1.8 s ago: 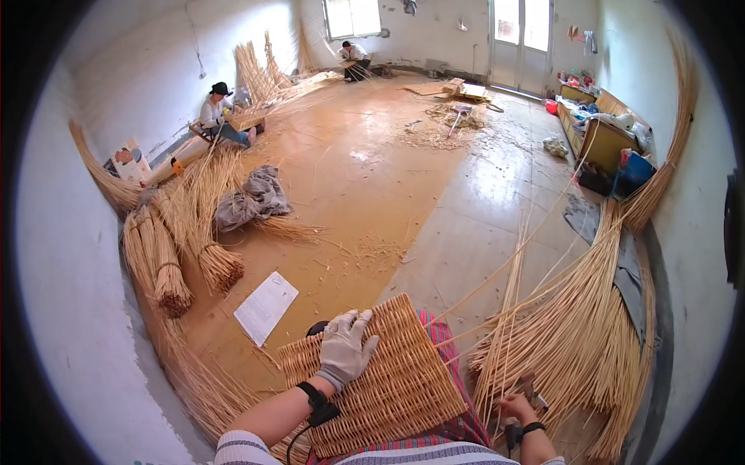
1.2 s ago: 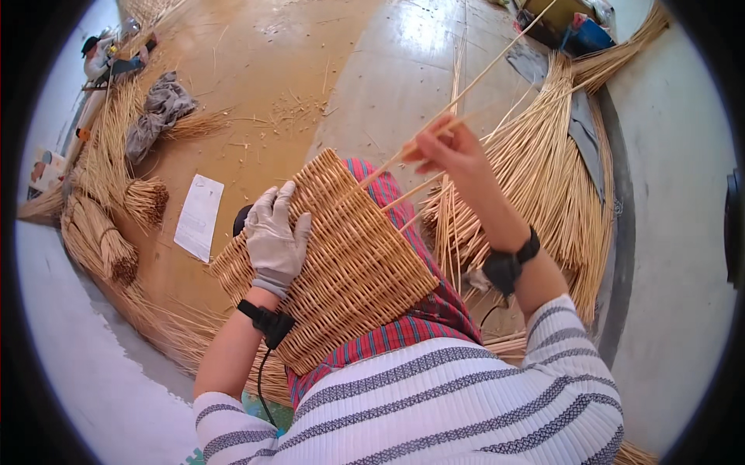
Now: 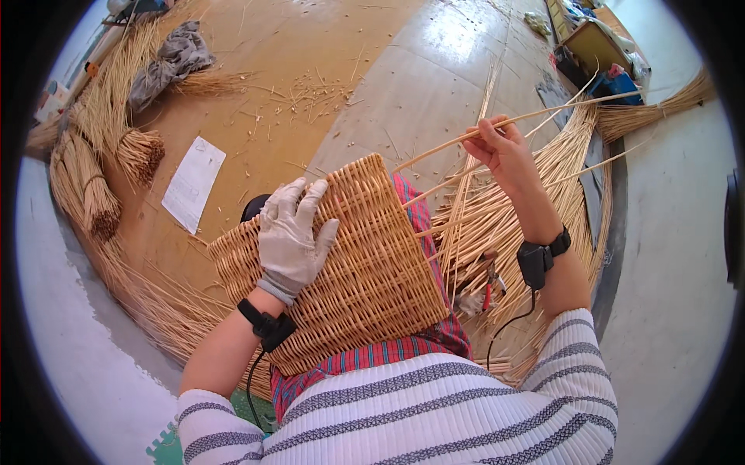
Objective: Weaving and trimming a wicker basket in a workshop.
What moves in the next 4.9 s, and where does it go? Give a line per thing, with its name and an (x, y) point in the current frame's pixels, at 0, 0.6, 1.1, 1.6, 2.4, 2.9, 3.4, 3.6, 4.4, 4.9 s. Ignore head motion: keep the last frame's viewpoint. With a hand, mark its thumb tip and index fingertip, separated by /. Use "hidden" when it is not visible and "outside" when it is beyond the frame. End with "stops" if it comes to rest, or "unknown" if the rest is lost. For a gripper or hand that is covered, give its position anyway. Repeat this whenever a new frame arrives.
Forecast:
woven wicker basket base: (332, 265) (332, 260) (336, 269) (343, 263) (339, 266) (342, 258) (335, 254) (335, 256) (316, 242) (329, 245)
long willow rod: (501, 123) (500, 135) (490, 139) (421, 128) (425, 125) (432, 132) (435, 133) (432, 136) (387, 108) (396, 98)
long willow rod: hidden hidden hidden hidden (518, 219) (502, 212) (535, 194) (528, 246) (460, 178) (469, 172)
left hand: (330, 222)/(318, 182) (330, 222)/(322, 178) (328, 227)/(319, 178) (317, 218)/(296, 186) (326, 253)/(310, 217) (334, 255)/(312, 216) (375, 309)/(364, 253) (375, 309)/(365, 255) (350, 312)/(363, 249) (369, 305)/(381, 256)
right hand: (483, 120)/(484, 124) (415, 153)/(418, 144) (393, 172)/(405, 169) (509, 202)/(504, 197) (482, 232)/(483, 228) (433, 254)/(436, 254) (426, 276)/(423, 272) (419, 281)/(420, 279) (441, 283)/(449, 276) (410, 273)/(410, 270)

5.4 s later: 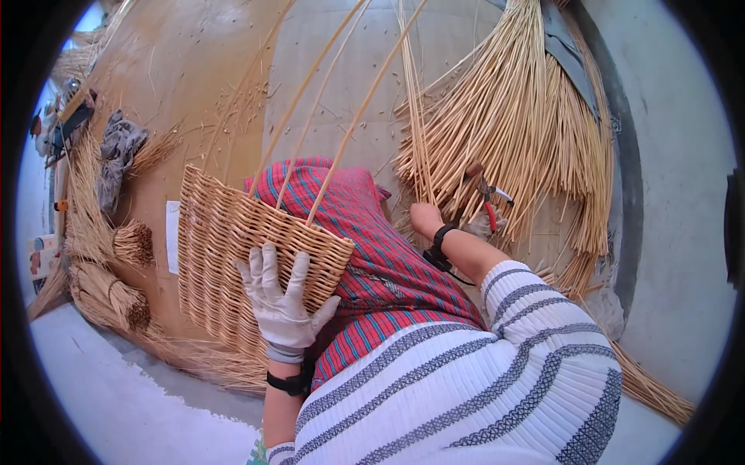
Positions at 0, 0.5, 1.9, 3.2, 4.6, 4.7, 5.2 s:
woven wicker basket base: (256, 262) (254, 257) (247, 257) (247, 265) (247, 273) (245, 274) (250, 267)
wooden-handled awl knife: (470, 173) (470, 173) (470, 173) (470, 173) (490, 164) (493, 167) (435, 140)
long willow rod: (231, 101) (226, 113) (245, 94) (240, 104) (210, 48) hidden hidden
long willow rod: (361, 110) (359, 128) (383, 91) (365, 123) (291, 26) (290, 24) (285, 12)
long willow rod: (417, 128) (422, 114) (387, 165) (446, 192) outside outside outside
left hand: (335, 295)/(303, 252) (329, 288)/(278, 247) (343, 289)/(285, 238) (342, 264)/(292, 225) (286, 204)/(280, 176) (286, 199)/(281, 172) (281, 164)/(290, 149)
right hand: (415, 215)/(416, 217) (430, 192)/(432, 177) (370, 188)/(367, 185) (358, 232)/(365, 226) (489, 156)/(496, 163) (498, 154)/(496, 165) (432, 154)/(428, 147)

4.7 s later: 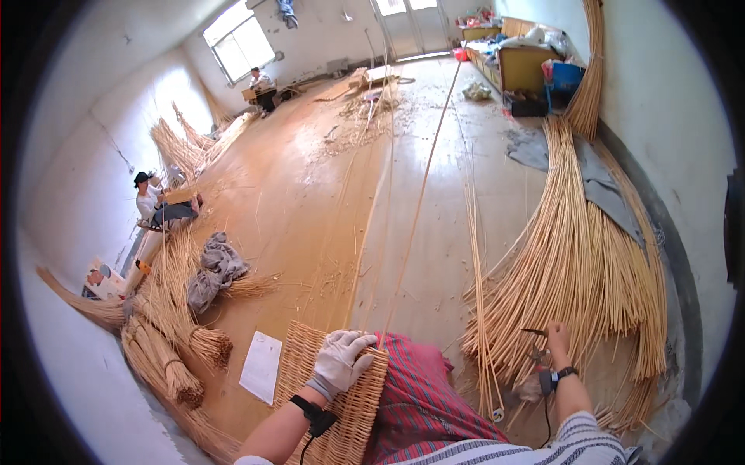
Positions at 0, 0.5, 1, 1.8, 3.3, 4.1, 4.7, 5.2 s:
wooden-handled awl knife: (545, 334) (489, 315) (390, 368) (388, 375) (373, 301) (329, 177) (302, 375) (409, 120)
long willow rod: (387, 234) (384, 226) (381, 218) (376, 240) (380, 238) (384, 273) (391, 232) (393, 240)
long willow rod: (421, 192) (436, 215) (413, 207) (411, 222) (416, 219) (418, 252) (424, 221) (423, 245)
left hand: (373, 355)/(373, 336) (374, 331)/(381, 322) (321, 328)/(326, 319) (329, 329)/(333, 319) (336, 330)/(338, 320) (337, 330)/(340, 320) (334, 326)/(336, 316) (342, 328)/(345, 319)
right hand: (551, 321)/(550, 331) (485, 331)/(482, 326) (382, 383)/(385, 377) (378, 391)/(382, 380) (361, 322)/(367, 317) (310, 185)/(318, 189) (324, 365)/(310, 364) (392, 136)/(403, 123)

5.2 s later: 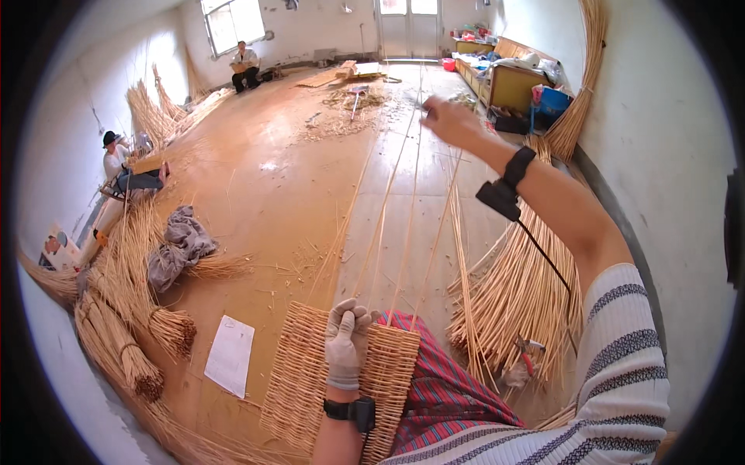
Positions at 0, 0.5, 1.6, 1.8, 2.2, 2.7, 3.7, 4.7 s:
woven wicker basket base: (340, 384) (334, 384) (341, 397) (342, 397) (340, 388) (340, 399) (344, 384) (338, 367)
wooden-handled awl knife: (426, 110) (422, 326) (440, 342) (441, 344) (436, 341) (436, 345) (441, 366) (435, 361)
long willow rod: (335, 242) hidden hidden hidden hidden hidden (302, 274) (293, 279)
long willow rod: (410, 221) (406, 228) hidden hidden hidden (376, 230) (371, 265) (361, 290)
long willow rod: (440, 227) (441, 213) (420, 184) (410, 179) (407, 178) (409, 181) (397, 258) (387, 289)
left hand: (349, 313)/(352, 303) (346, 318)/(348, 307) (393, 352)/(380, 319) (391, 353)/(377, 319) (380, 343)/(374, 321) (379, 351)/(377, 328) (395, 375)/(379, 321) (393, 379)/(380, 330)
right hand: (420, 120)/(428, 111) (423, 342)/(422, 335) (442, 356)/(440, 353) (443, 357)/(442, 354) (435, 359)/(438, 354) (437, 365)/(435, 355) (457, 380)/(436, 365) (454, 362)/(426, 356)

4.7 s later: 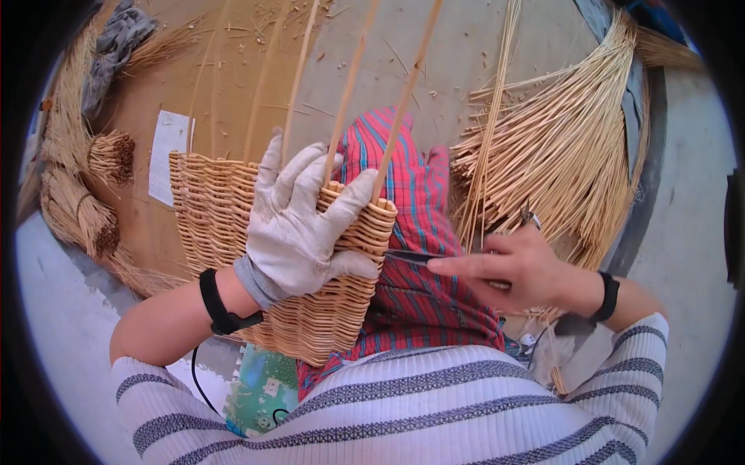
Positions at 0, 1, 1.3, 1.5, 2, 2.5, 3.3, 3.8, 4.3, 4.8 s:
woven wicker basket base: (283, 244) (286, 265) (295, 270) (290, 283) (310, 285) (307, 283) (285, 264) (278, 235) (288, 264) (296, 257)
wooden-handled awl knife: (448, 265) (441, 259) (447, 264) (447, 270) (472, 269) (472, 269) (472, 269) (472, 269) (472, 269) (472, 253)
long willow rod: (204, 64) (229, 15) (213, 48) (203, 51) hidden hidden hidden hidden (221, 8) (213, 42)
long willow rod: (352, 81) (363, 45) (378, 54) (375, 51) hidden hidden hidden hidden outside (379, 24)
long willow rod: (407, 93) (412, 63) (433, 77) (430, 74) (413, 39) (435, 27) outside hidden outside (447, 32)
long willow rod: hidden hidden hidden hidden (489, 170) (480, 172) (596, 152) (513, 228) (592, 277) (558, 262)
left hand: (374, 275)/(372, 174) (375, 262)/(366, 164) (369, 230)/(357, 156) (369, 225)/(355, 157) (348, 205)/(335, 142) (353, 200)/(344, 140) (363, 190)/(359, 141) (358, 203)/(361, 161) (360, 180)/(361, 134) (361, 191)/(366, 147)
right hand: (474, 280)/(439, 258) (455, 272)/(417, 257) (455, 282)/(418, 262) (456, 299)/(407, 257) (491, 187)/(494, 175) (469, 205)/(470, 200) (555, 178)/(555, 169) (466, 234)/(473, 227) (529, 250)/(534, 246) (480, 242)/(444, 229)

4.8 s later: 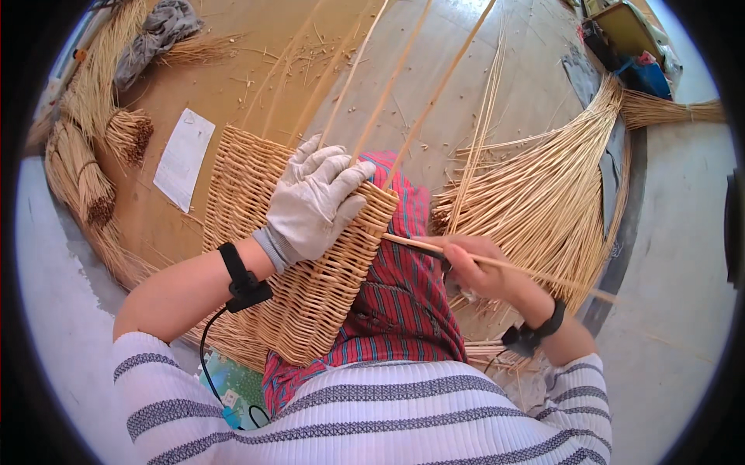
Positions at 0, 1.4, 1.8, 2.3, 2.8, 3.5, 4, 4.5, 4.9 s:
woven wicker basket base: (297, 242) (300, 262) (299, 263) (297, 257) (298, 248) (299, 252) (298, 257) (295, 273) (288, 260)
wooden-handled awl knife: (440, 256) (423, 308) (418, 302) (418, 300) (417, 290) (408, 293) (414, 294) (435, 250) (432, 237)
long willow rod: (279, 60) (283, 77) (276, 87) (272, 82) hidden hidden hidden (270, 21) (249, 31)
long willow rod: (393, 79) (407, 95) (401, 97) (399, 97) (385, 111) (387, 109) (380, 64) (372, 17) outside
long willow rod: (438, 91) (455, 105) (446, 107) (449, 104) (430, 121) (424, 127) (448, 102) outside outside
long willow rod: (512, 267) (509, 293) (536, 302) (529, 305) (502, 287) (510, 303) (506, 294) (585, 192) (552, 188)
left hand: (359, 199)/(368, 166) (361, 234)/(365, 179) (357, 231)/(364, 181) (361, 237)/(364, 186) (368, 246)/(375, 185) (364, 244)/(377, 186) (357, 235)/(377, 186) (354, 247)/(362, 206) (358, 245)/(364, 200)
right hand: (446, 248)/(419, 240) (436, 335)/(422, 301) (431, 328)/(413, 297) (434, 325)/(413, 294) (443, 304)/(412, 291) (426, 309)/(392, 285) (417, 327)/(382, 278) (456, 232)/(425, 225) (437, 246)/(446, 219)

